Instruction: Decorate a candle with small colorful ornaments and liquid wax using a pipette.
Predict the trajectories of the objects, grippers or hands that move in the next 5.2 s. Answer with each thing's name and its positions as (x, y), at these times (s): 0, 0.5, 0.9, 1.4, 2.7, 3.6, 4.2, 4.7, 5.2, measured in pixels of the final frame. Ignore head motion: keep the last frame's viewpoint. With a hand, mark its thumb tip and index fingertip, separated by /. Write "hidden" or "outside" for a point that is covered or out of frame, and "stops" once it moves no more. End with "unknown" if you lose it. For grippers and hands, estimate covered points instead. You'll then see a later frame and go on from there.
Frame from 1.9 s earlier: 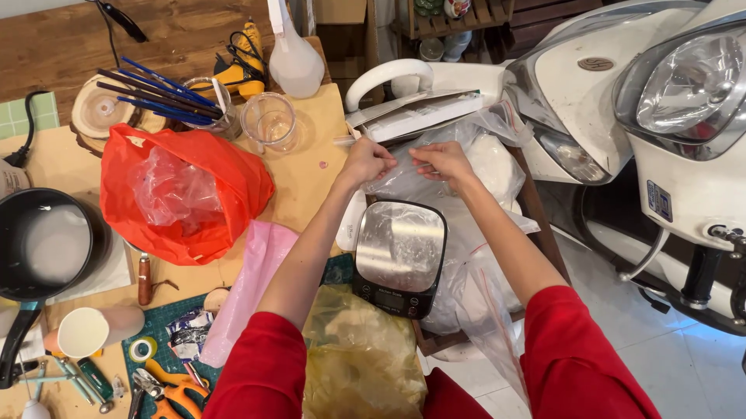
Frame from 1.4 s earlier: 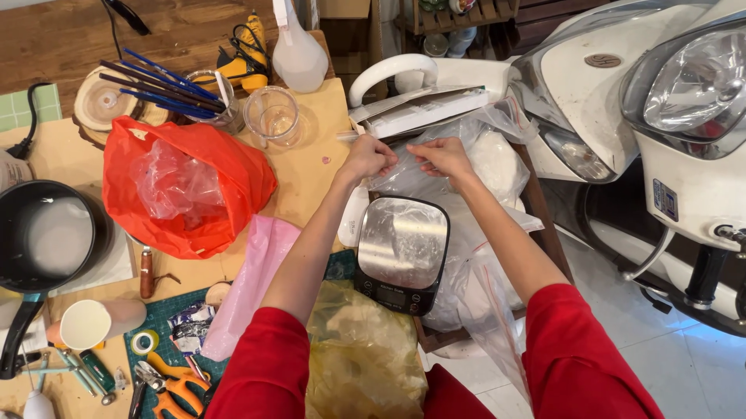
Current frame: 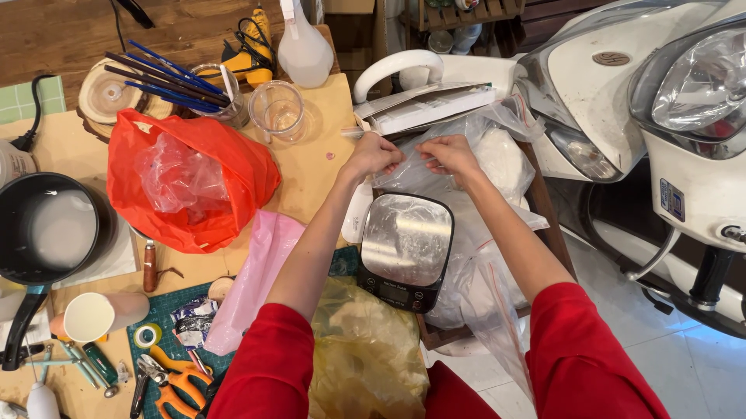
clear plastic pipette: hidden hidden hidden hidden hidden hidden hidden (169, 282) outside
clear zip bag with white wax: (459, 161) (458, 161) (459, 161) (463, 162) (472, 162) (481, 192) stops
left hand: (402, 158)/(402, 160) (403, 155)/(403, 159) (401, 156)/(402, 161) (405, 164)/(400, 161) (402, 150)/(408, 139) (406, 154)/(405, 152) (410, 159)/(405, 151) (103, 307)/(110, 281) outside
right hand: (418, 147)/(420, 150) (412, 148)/(421, 151) (412, 146)/(421, 150) (413, 153)/(420, 155) (434, 161)/(437, 172) (453, 157)/(447, 164) (441, 161)/(437, 167) (447, 192)/(441, 178) outside/(17, 391)

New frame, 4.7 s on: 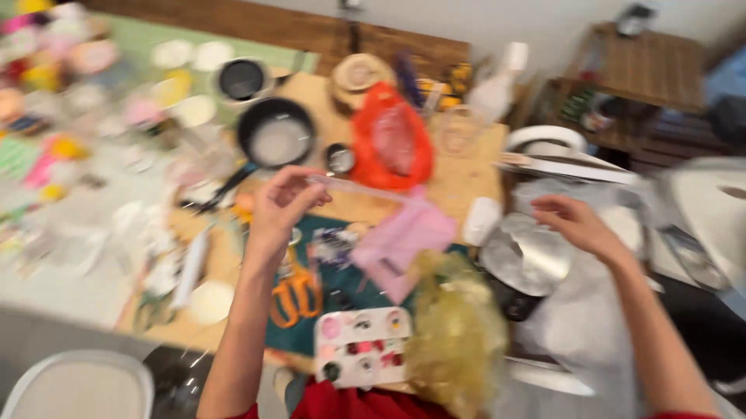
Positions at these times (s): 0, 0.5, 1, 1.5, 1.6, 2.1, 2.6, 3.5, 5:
clear plastic pipette: (359, 189) (174, 208) (142, 212) (155, 132) (171, 148) (201, 162) (211, 166) (154, 154) outside
left hand: (318, 188)/(323, 175) (83, 189)/(98, 185) (71, 182)/(96, 174) (149, 115)/(147, 111) (170, 125)/(165, 121) (197, 148)/(194, 149) (209, 153)/(207, 150) (119, 135)/(126, 134) outside
right hand: (537, 215)/(532, 206) (268, 253)/(264, 214) (223, 259)/(220, 244) (250, 264)/(257, 244) (244, 267)/(251, 247) (271, 280)/(278, 265) (275, 288)/(282, 274) (259, 302)/(268, 287) (66, 344)/(96, 303)

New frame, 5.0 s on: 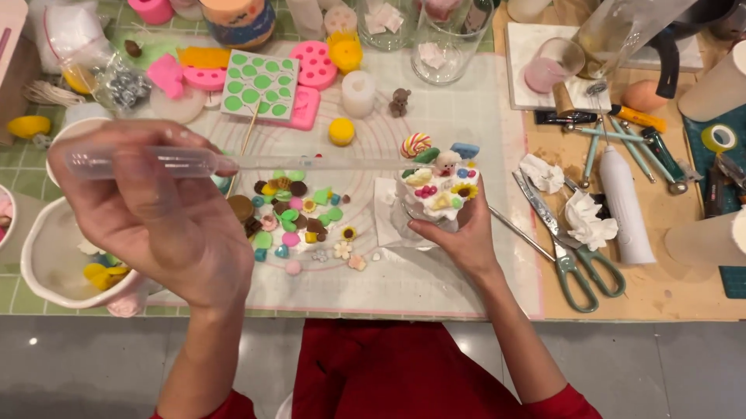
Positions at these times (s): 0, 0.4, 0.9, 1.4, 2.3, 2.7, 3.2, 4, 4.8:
clear plastic pipette: (227, 163) (237, 154) (246, 149) (267, 150) (335, 200) (336, 200) (345, 165) (350, 138) (350, 132)
left hand: (126, 157)/(147, 160) (153, 139)/(148, 141) (169, 125)/(158, 132) (211, 134)/(188, 129) (356, 207)/(291, 162) (363, 203)/(296, 154) (377, 169)/(321, 118) (384, 132)/(327, 105) (382, 125)/(331, 103)

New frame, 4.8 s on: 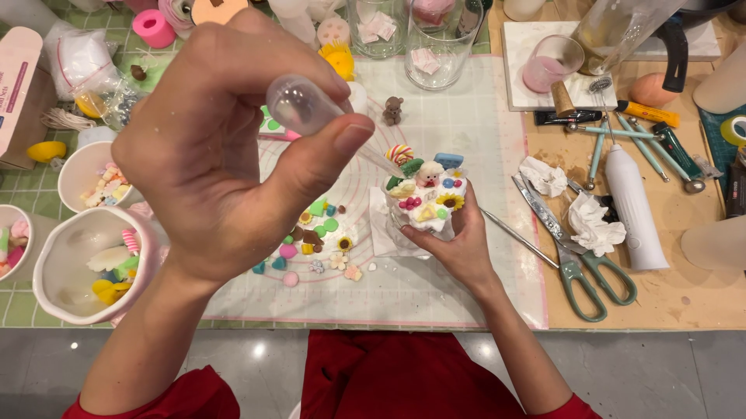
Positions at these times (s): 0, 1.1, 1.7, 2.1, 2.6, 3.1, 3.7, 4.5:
clear plastic pipette: (332, 126) (333, 123) (324, 121) (309, 119) (309, 120) (157, 142) (182, 193) (256, 197)
decorated cream-topped candle: hidden (425, 194) (425, 193) (424, 193) (424, 193) (422, 191) (465, 189) (469, 192)
left hand: (360, 121)/(315, 101) (360, 120)/(316, 106) (351, 118)/(300, 99) (333, 113)/(277, 98) (333, 116)/(280, 99) (110, 116)/(101, 121) (117, 181)/(108, 176) (250, 187)/(209, 181)

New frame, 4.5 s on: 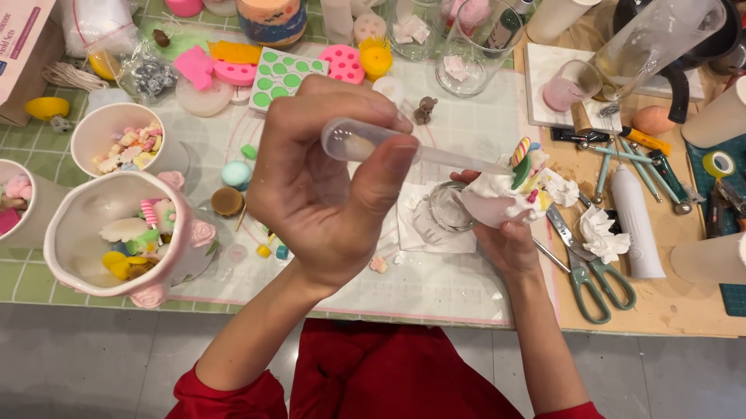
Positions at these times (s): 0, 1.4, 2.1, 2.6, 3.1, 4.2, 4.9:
clear plastic pipette: (410, 151) (455, 183) (447, 193) (397, 209) (439, 214) (526, 217) (539, 239)
decorated cream-topped candle: (505, 190) (509, 191) (509, 196) (553, 227) (601, 263) (588, 274) (585, 267)
left hand: (405, 141)/(365, 130) (485, 197)/(440, 152) (471, 208)/(427, 164) (335, 208)/(315, 160) (387, 211)/(344, 144) (512, 207)/(456, 169) (526, 227)/(470, 179)
right hand: (503, 227)/(475, 172) (505, 227)/(492, 202) (505, 231)/(488, 174) (541, 251)/(526, 193) (587, 254)/(566, 224) (602, 256)/(546, 234) (566, 256)/(548, 231)

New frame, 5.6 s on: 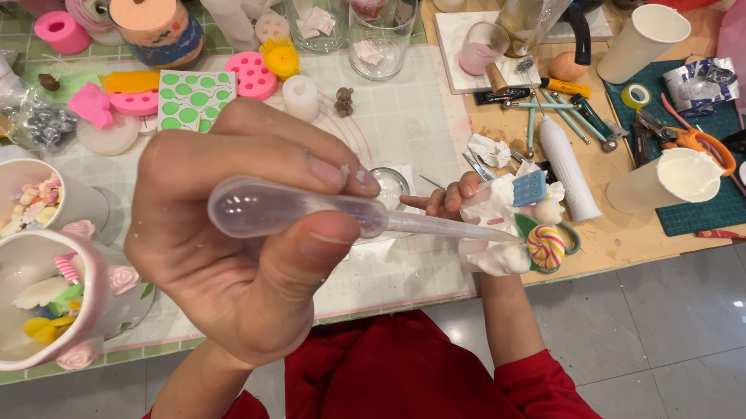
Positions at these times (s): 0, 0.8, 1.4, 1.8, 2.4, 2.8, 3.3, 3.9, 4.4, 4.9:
clear plastic pipette: (361, 216) (355, 214) (370, 239) (374, 244) (382, 246) (406, 240) (411, 240) (416, 241) (417, 240) (368, 216)
decorated cream-topped candle: (511, 226) (513, 228) (518, 226) (519, 226) (521, 220) stops
left hand: (340, 215)/(296, 177) (326, 218)/(286, 173) (347, 257)/(299, 194) (360, 273)/(306, 196) (357, 263)/(297, 189) (388, 259)/(330, 197) (396, 255)/(343, 198) (404, 259)/(350, 200) (407, 258)/(345, 196) (308, 215)/(282, 172)
right hand: (491, 213)/(471, 198) (504, 210)/(478, 198) (511, 211)/(479, 195) (511, 207)/(479, 195) (513, 204)/(483, 189) (511, 202)/(486, 191) (511, 207)/(486, 191) (512, 207)/(486, 191) (510, 210)/(486, 192) (511, 213)/(490, 185)

